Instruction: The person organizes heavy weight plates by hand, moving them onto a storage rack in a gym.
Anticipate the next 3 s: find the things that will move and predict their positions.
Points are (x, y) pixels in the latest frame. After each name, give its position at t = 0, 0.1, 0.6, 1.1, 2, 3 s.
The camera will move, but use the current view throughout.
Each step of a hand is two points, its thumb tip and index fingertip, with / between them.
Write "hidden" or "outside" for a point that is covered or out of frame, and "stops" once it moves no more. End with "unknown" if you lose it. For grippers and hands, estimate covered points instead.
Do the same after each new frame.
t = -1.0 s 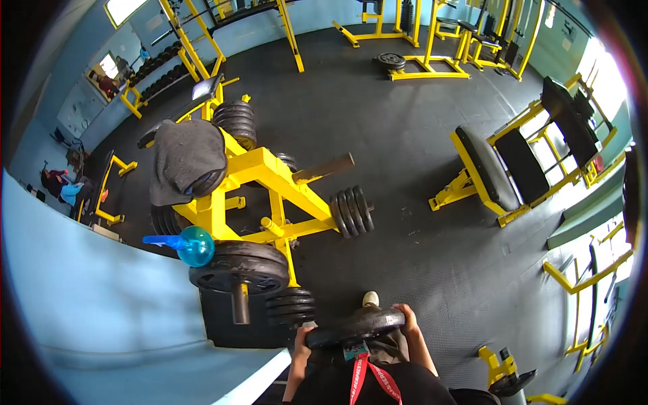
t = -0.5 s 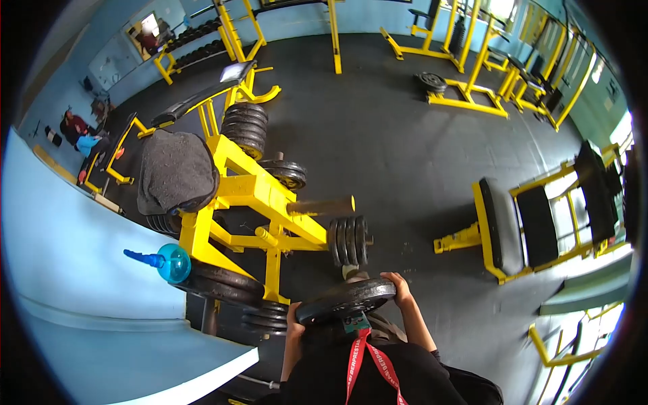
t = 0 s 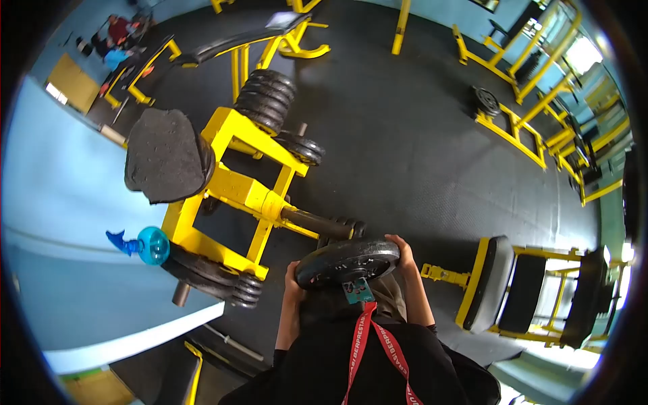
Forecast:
black round weight plate: (347, 262) (349, 256) (356, 239) (346, 233) (329, 230) (298, 217)
left hand: (301, 268)/(306, 265) (304, 268)/(309, 265) (311, 272)/(325, 265) (310, 274)/(327, 266) (301, 268)/(302, 264) (267, 252)/(271, 248)
right hand: (392, 236)/(383, 237) (391, 224)/(384, 226) (374, 192)/(371, 200) (353, 185)/(351, 195) (333, 187)/(329, 190) (303, 173)/(302, 177)

